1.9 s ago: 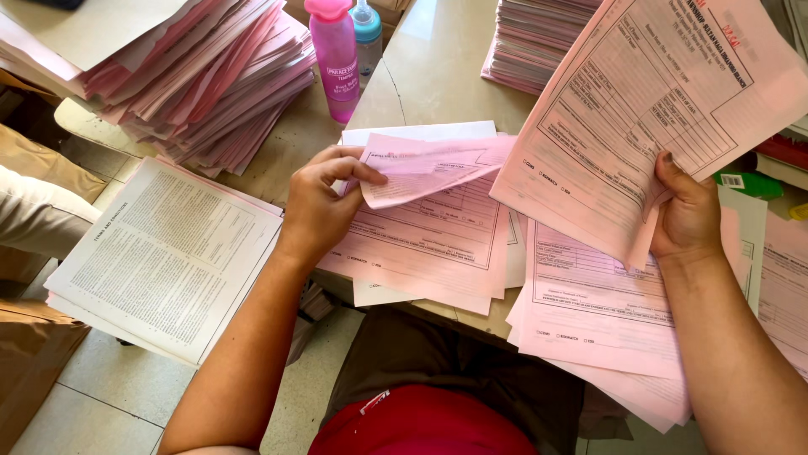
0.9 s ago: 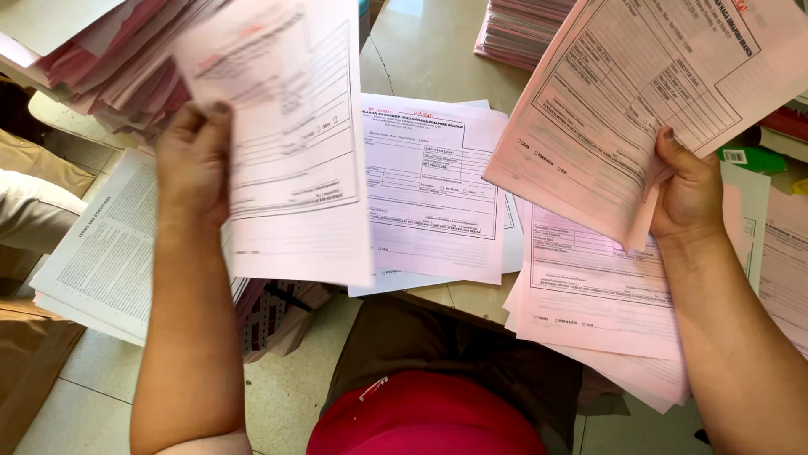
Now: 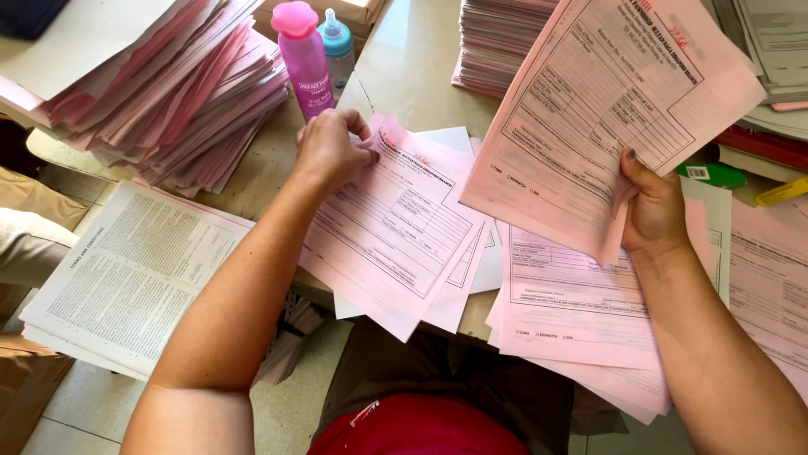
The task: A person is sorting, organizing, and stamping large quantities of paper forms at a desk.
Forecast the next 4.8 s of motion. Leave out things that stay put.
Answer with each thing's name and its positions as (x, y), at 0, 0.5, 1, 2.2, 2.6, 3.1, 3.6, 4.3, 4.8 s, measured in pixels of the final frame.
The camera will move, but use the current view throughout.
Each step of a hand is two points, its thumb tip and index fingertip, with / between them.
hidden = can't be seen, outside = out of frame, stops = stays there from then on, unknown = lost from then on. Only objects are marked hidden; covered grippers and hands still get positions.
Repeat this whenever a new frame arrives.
bunch of pink forms: (606, 114) (608, 116) (589, 102) (567, 115) (567, 117) (605, 105) (582, 111) (551, 137) (554, 124)
few loose pink forms: (394, 225) (371, 165) (195, 226) (210, 229) (224, 221) (278, 193) (373, 192) (396, 217) (396, 217)
left hand: (374, 159)/(366, 143) (303, 100)/(282, 55) (231, 58)/(246, 16) (234, 102)/(282, 73) (253, 146)/(270, 117) (301, 149)/(286, 110) (327, 149)/(308, 100) (468, 121)/(467, 130) (431, 110)/(423, 111)
right hand: (626, 152)/(632, 123) (628, 152)/(637, 122) (615, 158)/(626, 120) (613, 148)/(611, 118) (612, 148)/(607, 117) (620, 156)/(628, 135) (613, 146)/(620, 127) (589, 154)/(593, 135) (601, 150)/(610, 131)

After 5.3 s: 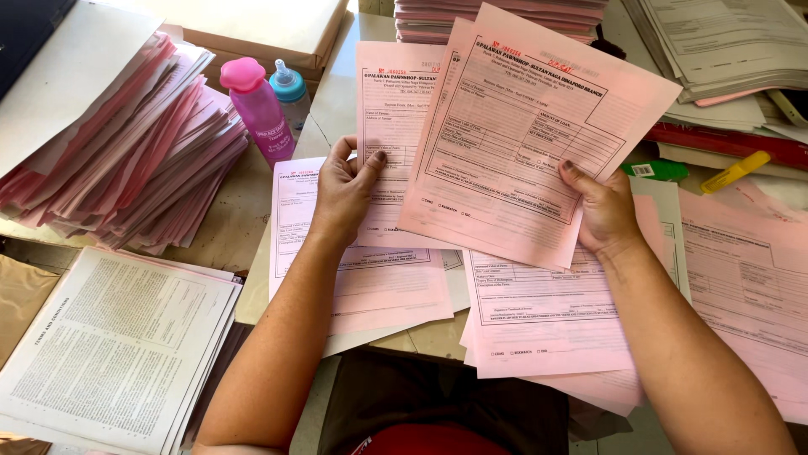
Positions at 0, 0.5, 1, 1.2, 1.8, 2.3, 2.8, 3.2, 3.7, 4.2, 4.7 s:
bunch of pink forms: (505, 142) (517, 147) (427, 132) (331, 96) (331, 95) (530, 190) (606, 226) (745, 369) outside hidden hidden
thin stack of pink forms: (549, 291) (549, 291) (549, 291) (549, 291) (549, 291) (549, 291) (549, 291) (549, 291) (549, 291) (558, 295) (585, 310)
left hand: (381, 151)/(376, 145) (390, 157)/(387, 139) (368, 154)/(344, 140) (304, 138)/(271, 121) (313, 142)/(287, 123) (403, 182)/(382, 172) (545, 213)/(548, 166) (704, 340)/(705, 301) (555, 432)/(604, 348) (556, 396)/(575, 370) (540, 383)/(650, 413)
right hand: (562, 158)/(571, 142) (557, 164)/(563, 146) (559, 158)/(562, 125) (551, 174)/(550, 142) (501, 203)/(495, 165) (631, 126)/(621, 75) outside/(719, 210) outside outside (727, 453)/outside outside

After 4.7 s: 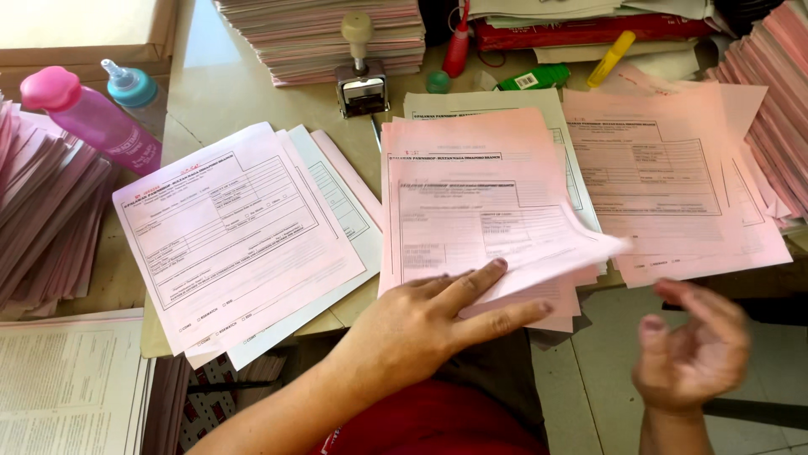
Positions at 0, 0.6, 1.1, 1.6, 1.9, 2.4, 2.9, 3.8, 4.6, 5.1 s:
few loose pink forms: (234, 236) (234, 236) (234, 236) (234, 236) (234, 236) (234, 236) hidden hidden (313, 166) (481, 193)
thin stack of pink forms: (480, 227) (472, 248) (473, 228) (479, 246) (429, 202) (72, 142) (226, 220) (228, 237) (315, 137) (490, 176)
left hand: (447, 311)/(537, 306) (477, 346)/(471, 327) (461, 315)/(507, 295) (453, 319)/(467, 337) (381, 267)/(460, 245) outside/(14, 172) (304, 329)/(267, 276) (298, 338)/(262, 302) (326, 250)/(349, 180) (512, 277)/(508, 263)
right hand: (654, 315)/(688, 301) (587, 320)/(580, 315) (559, 314)/(591, 273) (591, 307)/(620, 284) (554, 307)/(582, 278) (499, 320)/(498, 272) (413, 357)/(401, 329) (334, 366)/(319, 304) (472, 293)/(491, 253) (540, 295)/(551, 250)

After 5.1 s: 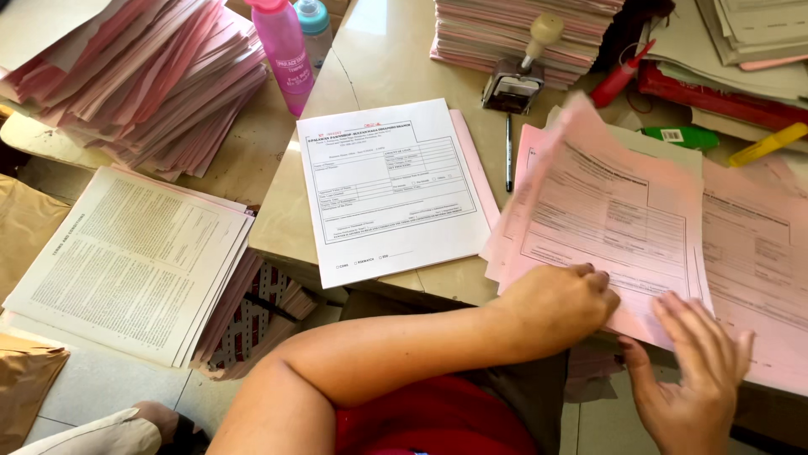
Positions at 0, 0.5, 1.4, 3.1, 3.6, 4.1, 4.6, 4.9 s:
thin stack of pink forms: (606, 215) (596, 231) stops
bundle of white and pink forms: (130, 263) (130, 263) (130, 263) (120, 277) (114, 273) (107, 275) (107, 248) (133, 195)
left hand: (596, 317)/(596, 302) (572, 339)/(568, 308) (230, 283)/(174, 253) (141, 304)/(105, 260) (188, 293)/(190, 289) (195, 293)/(175, 305) (137, 293)/(68, 250) (110, 223)/(83, 174)
right hand: (625, 344)/(655, 306) (615, 348)/(626, 320) unknown

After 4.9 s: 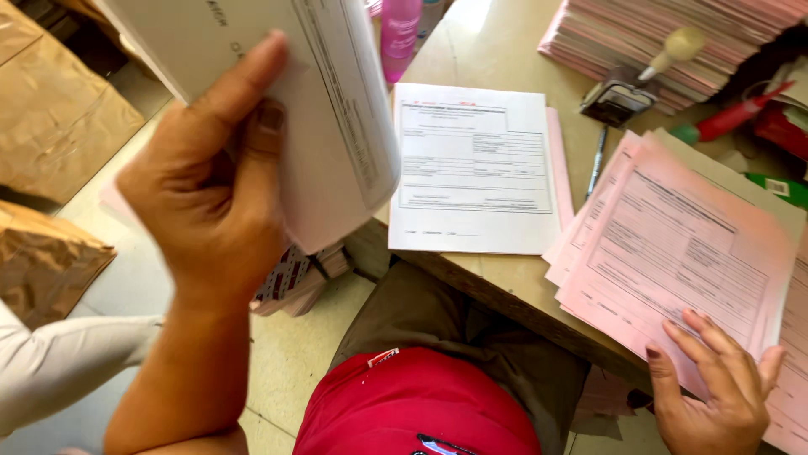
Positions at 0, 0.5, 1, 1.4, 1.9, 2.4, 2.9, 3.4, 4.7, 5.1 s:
bundle of white and pink forms: (290, 95) (462, 175) (484, 184) (475, 188) (576, 208) (504, 181) (472, 190) (563, 238) (483, 189) (559, 154)
single pink form: hidden hidden hidden hidden (675, 251) (687, 275) (713, 278) (725, 281) hidden hidden
single pink form: hidden hidden hidden hidden hidden hidden hidden (654, 262) (686, 258) (747, 282)
left hand: (270, 114)/(268, 61) (457, 253)/(412, 188) (440, 276)/(457, 244) (430, 254)/(426, 248) (539, 338)/(575, 301) (469, 254)/(484, 252) (445, 260)/(428, 253) (554, 366)/(566, 328) (463, 259)/(452, 249) (493, 220)/(525, 211)
right hand: (650, 344)/(668, 330) (638, 374)/(664, 337) (669, 364)/(667, 355) (658, 360)/(658, 341) (590, 337)/(584, 320) (667, 378)/(668, 360) (688, 378)/(685, 356) (610, 361)/(598, 342) (675, 364)/(674, 353) (607, 357)/(612, 339)

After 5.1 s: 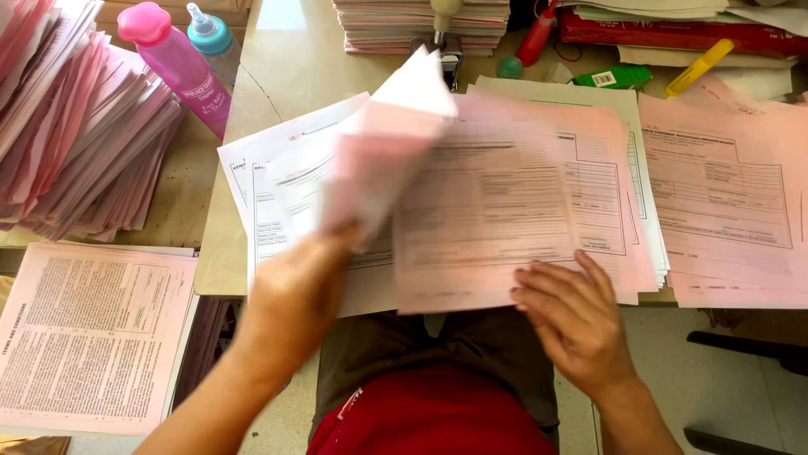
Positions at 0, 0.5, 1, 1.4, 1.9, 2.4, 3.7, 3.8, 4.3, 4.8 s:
bundle of white and pink forms: (366, 164) (415, 189) (325, 220) (332, 215) (394, 155) (410, 178) (350, 192) (348, 197) (338, 137) (431, 204)
single pink form: (486, 217) (537, 197) (540, 195) (542, 196) (589, 195) hidden hidden hidden hidden hidden
single pink form: hidden hidden hidden hidden (485, 216) (534, 192) hidden hidden hidden hidden
single pink form: hidden hidden hidden hidden hidden hidden (506, 205) (516, 204) (493, 214) (544, 202)
left hand: (341, 255)/(361, 235) (382, 288)/(449, 250) (339, 309)/(352, 306) (363, 298)/(354, 290) (364, 275)/(375, 269) (368, 279)/(426, 253) (348, 253)/(344, 249) (355, 260)/(346, 258) (320, 250)/(347, 219) (426, 286)/(487, 219)
right hand: (521, 312)/(515, 296) (540, 301)/(564, 260) (569, 295)/(568, 282) (573, 293)/(568, 282) (521, 309)/(511, 295) (546, 293)/(556, 264) (542, 300)/(538, 286) (559, 297)/(554, 284) (534, 307)/(523, 292) (528, 309)/(559, 252)

